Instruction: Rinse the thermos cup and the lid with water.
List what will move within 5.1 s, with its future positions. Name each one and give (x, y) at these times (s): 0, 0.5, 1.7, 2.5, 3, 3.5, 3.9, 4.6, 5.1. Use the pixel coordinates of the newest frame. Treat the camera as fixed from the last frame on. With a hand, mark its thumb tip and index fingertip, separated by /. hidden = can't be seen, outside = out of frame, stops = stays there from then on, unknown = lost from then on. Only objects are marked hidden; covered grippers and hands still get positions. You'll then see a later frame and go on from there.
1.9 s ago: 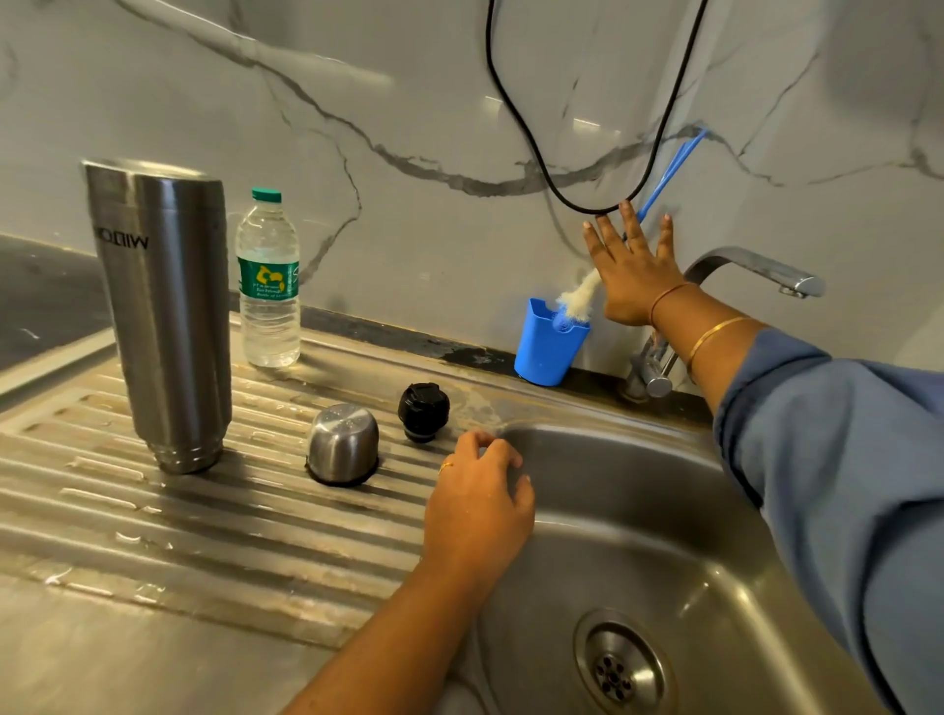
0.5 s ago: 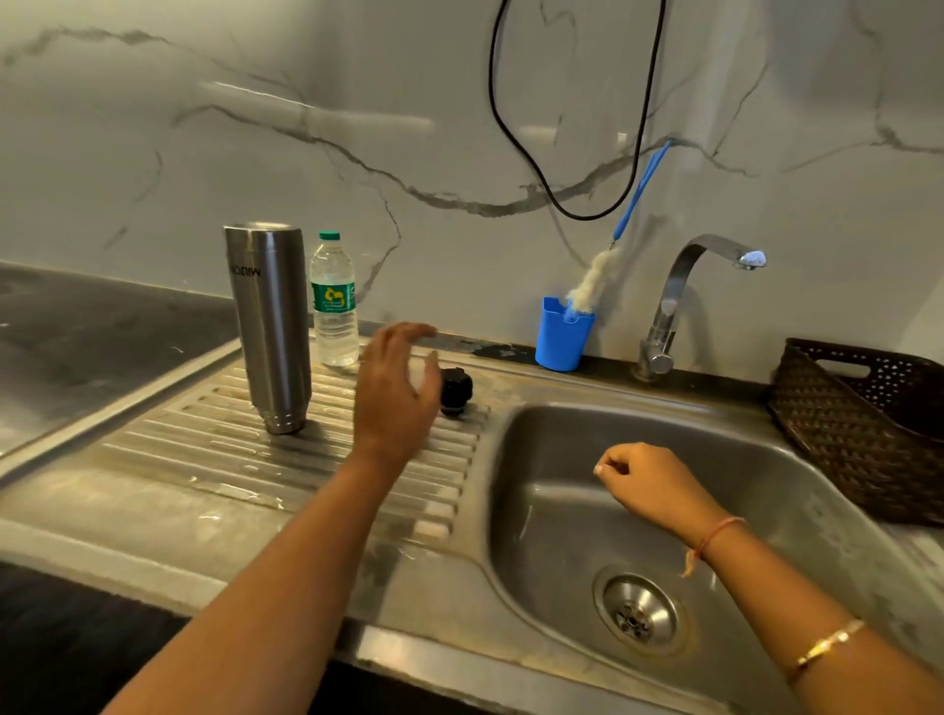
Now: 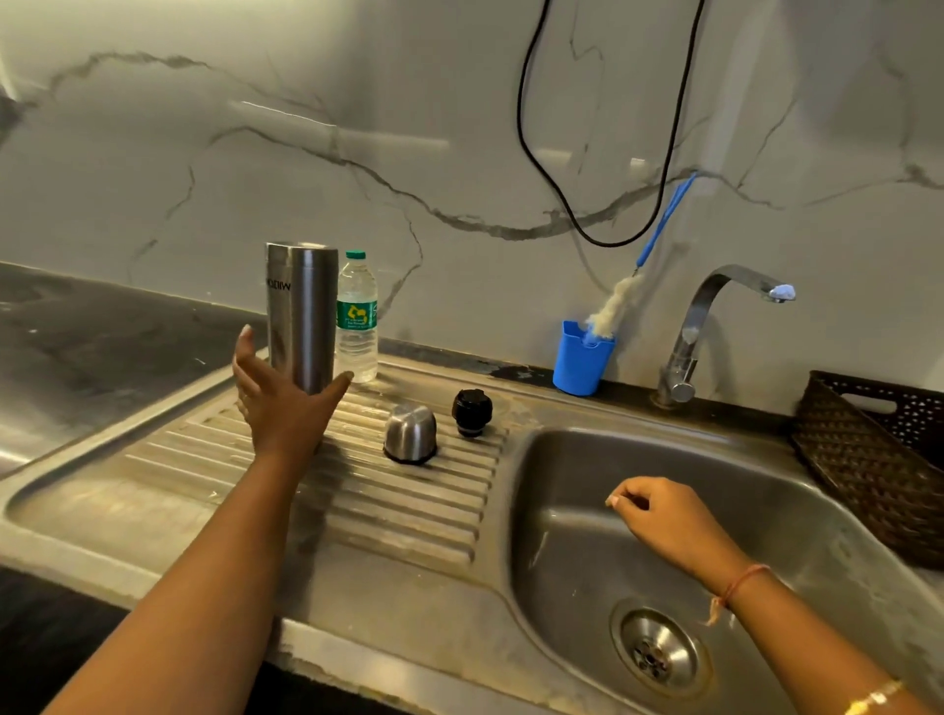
stainless steel thermos: (302, 332) (296, 335) (737, 498) (741, 479) (735, 477) (733, 485) (745, 472) (719, 450) (713, 488)
chrome faucet handle: (683, 386) (683, 386) (683, 386) (687, 365) (687, 369) (707, 375) (729, 380) stops
left hand: (345, 376)/(255, 330) (355, 370)/(294, 352) (675, 463)/(750, 437) (709, 364)/(713, 363) (686, 365)/(696, 365) (769, 372)/(751, 384) (800, 414)/(754, 405) (752, 446)/(708, 397) (757, 474)/(709, 421)
right hand: (613, 496)/(603, 509) (615, 494)/(608, 509) (760, 463)/(706, 475) (697, 482)/(743, 457) (691, 482)/(744, 453) (701, 482)/(728, 459) (692, 482)/(743, 446) (764, 473)/(809, 445) (771, 478)/(807, 445)

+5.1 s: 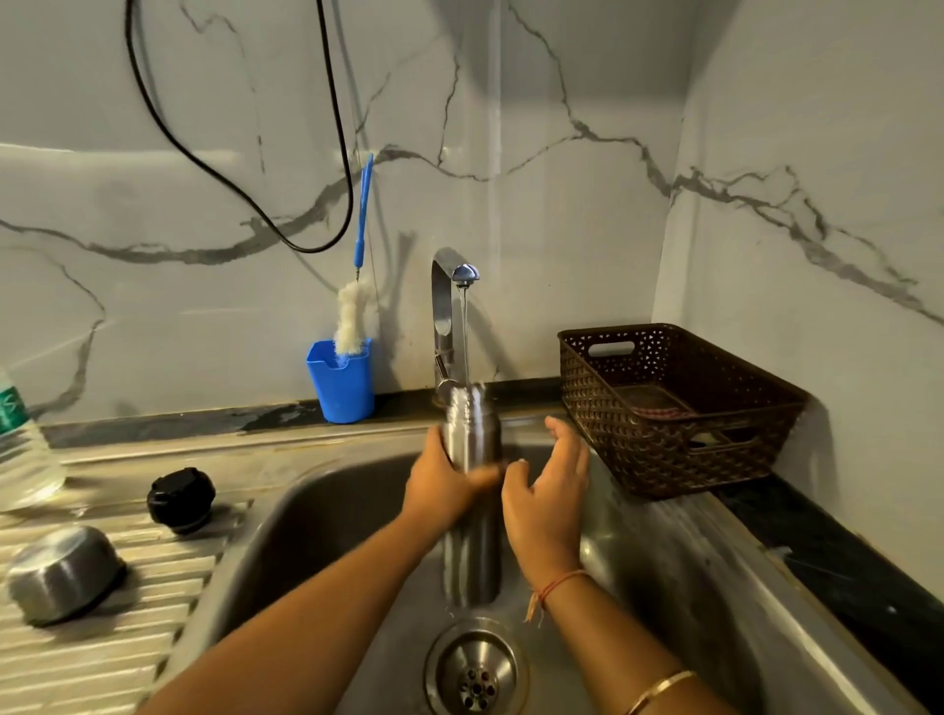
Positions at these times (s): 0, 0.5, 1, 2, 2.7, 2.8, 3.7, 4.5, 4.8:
stainless steel thermos: (472, 495) (473, 504) (468, 427) (419, 538) (434, 421) (443, 410) (486, 438) (459, 452) (481, 439)
left hand: (510, 464)/(465, 418) (512, 483)/(467, 440) (501, 417)/(449, 384) (497, 512)/(486, 484) (465, 466)/(515, 433) (475, 458)/(524, 431) (511, 470)/(521, 385) (432, 336)/(437, 365) (475, 326)/(475, 354)
right hand: (518, 467)/(544, 420) (513, 466)/(533, 419) (520, 469)/(540, 422) (518, 442)/(504, 462) (520, 466)/(497, 481) (520, 465)/(498, 479) (536, 409)/(518, 418) (470, 463)/(455, 456) (495, 444)/(451, 456)

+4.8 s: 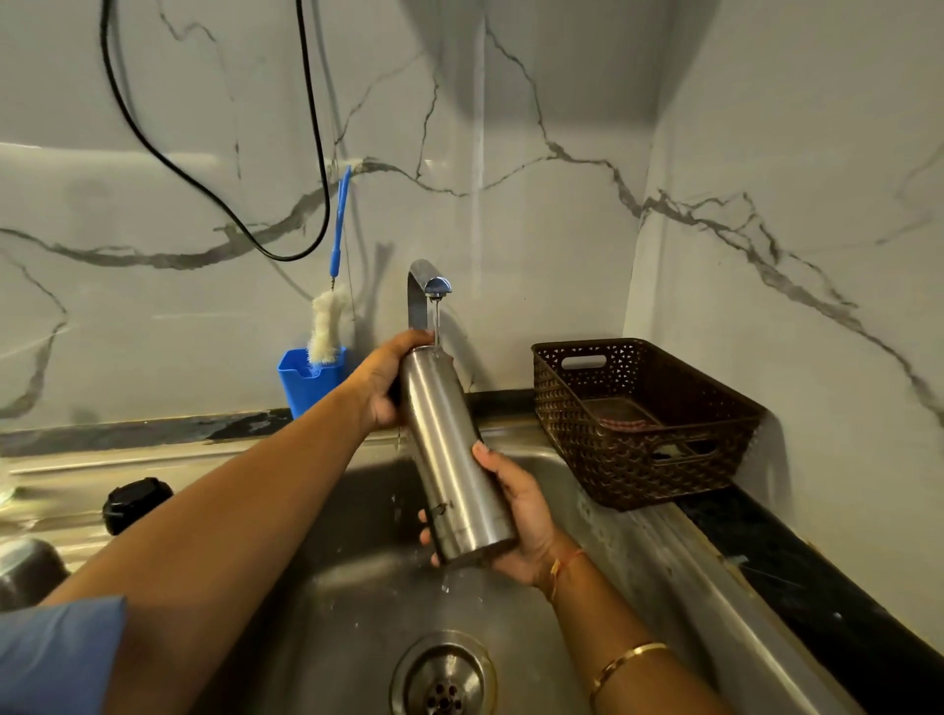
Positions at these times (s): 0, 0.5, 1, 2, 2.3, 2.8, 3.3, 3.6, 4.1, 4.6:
stainless steel thermos: (451, 450) (464, 434) (455, 448) (442, 443) (451, 420) (436, 438) (446, 424) (466, 428) (487, 419) (476, 433)
left hand: (448, 337)/(448, 366) (456, 314)/(461, 335) (466, 337)/(440, 328) (500, 420)/(461, 356) (491, 399)/(449, 332) (469, 477)/(507, 398) (468, 486)/(515, 428) (481, 384)/(454, 367) (479, 305)/(463, 331) (465, 324)/(434, 329)
right hand: (463, 455)/(421, 467) (485, 442)/(422, 464) (432, 482)/(460, 439) (537, 417)/(460, 423) (512, 425)/(457, 430) (550, 403)/(478, 419) (534, 453)/(507, 454) (527, 468)/(500, 466) (533, 490)/(503, 486) (525, 494)/(491, 501)

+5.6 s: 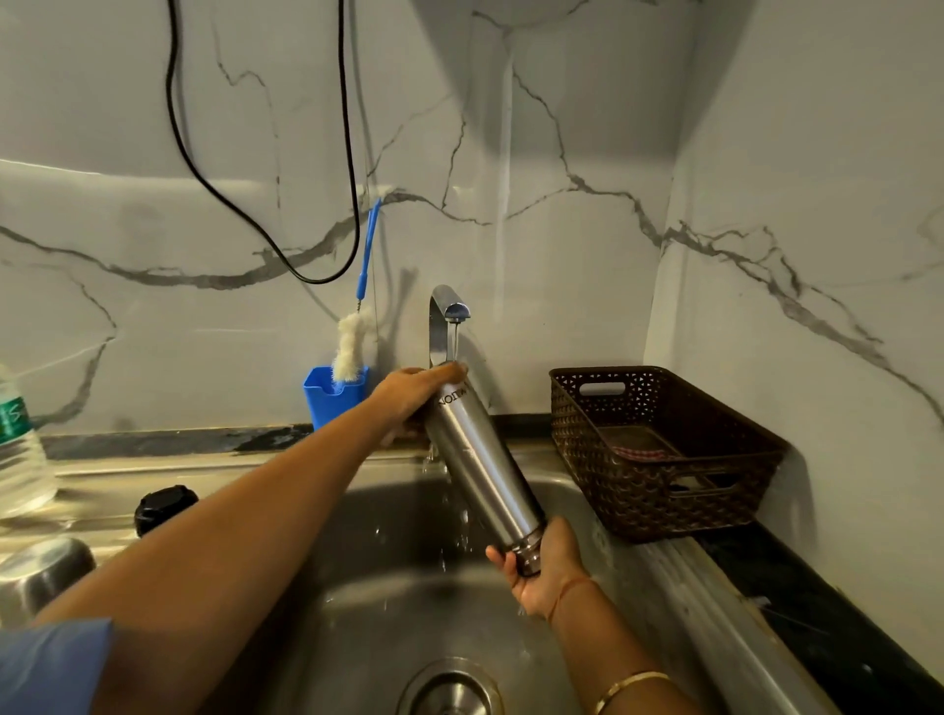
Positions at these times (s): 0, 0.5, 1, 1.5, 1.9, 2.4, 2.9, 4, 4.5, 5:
stainless steel thermos: (482, 464) (431, 526) (444, 523) (446, 491) (453, 518) (419, 607) (419, 515) (445, 479) (428, 512) (412, 523)
left hand: (468, 371)/(446, 382) (363, 567)/(396, 521) (482, 528)/(447, 464) (482, 482)/(433, 441) (487, 517)/(443, 467) (470, 535)/(444, 569) (418, 519)/(424, 575) (435, 385)/(402, 406) (350, 489)/(344, 519) (324, 536)/(358, 573)
right hand: (536, 521)/(506, 530) (527, 485)/(518, 503) (535, 439)/(538, 448) (542, 446)/(543, 450) (537, 446)/(537, 451) (506, 457)/(502, 478) (462, 499)/(448, 529) (500, 499)/(470, 539) (546, 463)/(535, 476) (484, 446)/(462, 456)

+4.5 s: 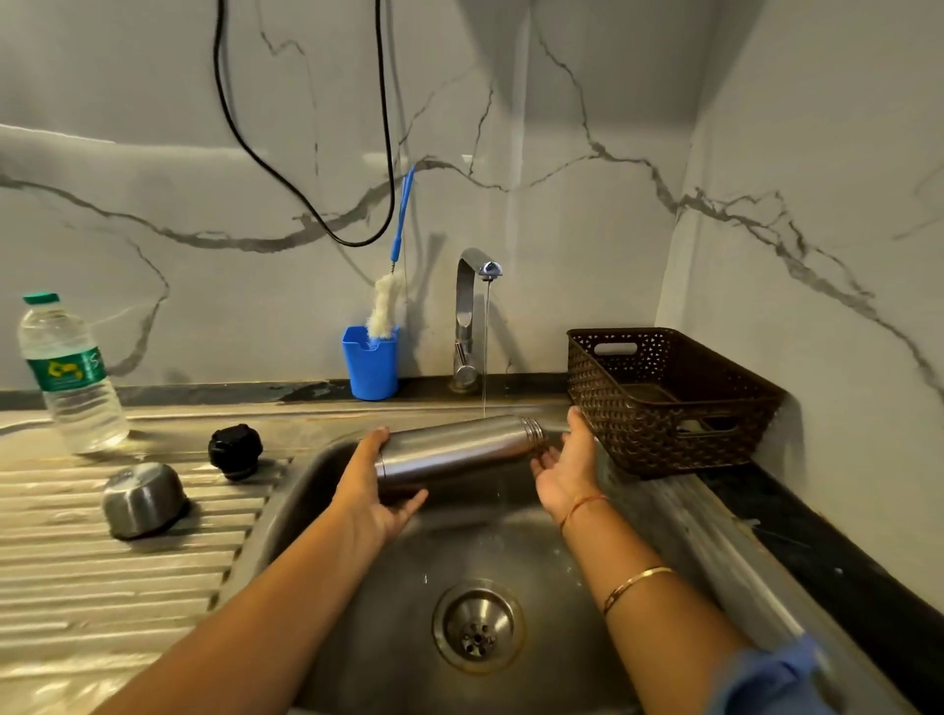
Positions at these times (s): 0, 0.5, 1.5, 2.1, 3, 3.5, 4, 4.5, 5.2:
stainless steel thermos: (460, 450) (454, 455) (480, 440) (477, 440) (399, 423) (376, 466) (406, 407) (377, 474) (307, 425)
left hand: (396, 426)/(387, 455) (375, 465)/(402, 498) (396, 482)/(380, 486) (403, 481)/(371, 494) (418, 403)/(351, 352) (414, 422)/(366, 363) (429, 403)/(372, 322) (409, 425)/(347, 372) (297, 364)/(237, 326)
right hand: (565, 409)/(554, 423) (512, 390)/(491, 401) (451, 374)/(481, 371) (479, 371)/(508, 373) (451, 448)/(444, 494) (416, 440)/(436, 403) (436, 394)/(414, 408) (406, 427)/(378, 452) (355, 414)/(329, 422)

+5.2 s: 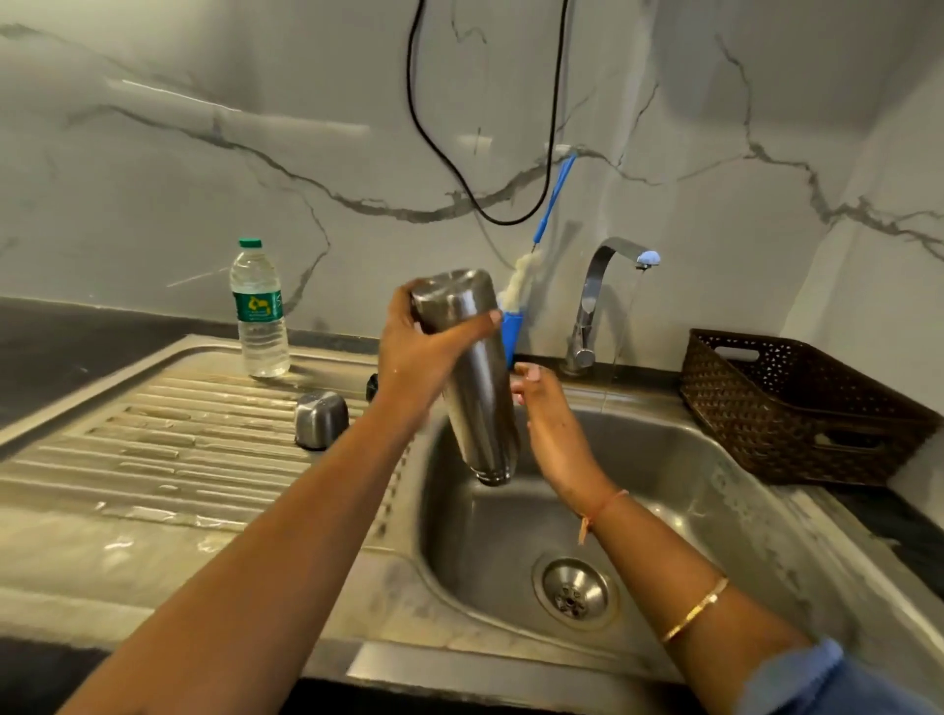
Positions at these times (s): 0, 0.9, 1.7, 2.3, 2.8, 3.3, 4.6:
stainless steel thermos: (472, 377) (218, 323) (223, 323) (221, 317) (221, 317) (221, 317) hidden
black stopper lid: (372, 388) (372, 388) (372, 388) (383, 392) (396, 395) (601, 408) (597, 398)
left hand: (497, 320)/(442, 283) (242, 258)/(161, 232) (221, 256)/(144, 238) (217, 373)/(156, 365) (268, 371)/(220, 332) (388, 395)/(389, 381) (604, 378)/(616, 389)
right hand: (527, 372)/(502, 376) (345, 534)/(355, 474) (345, 536)/(355, 473) (379, 416)/(383, 390) (381, 403)/(380, 377) (600, 387)/(601, 387) (620, 370)/(610, 393)

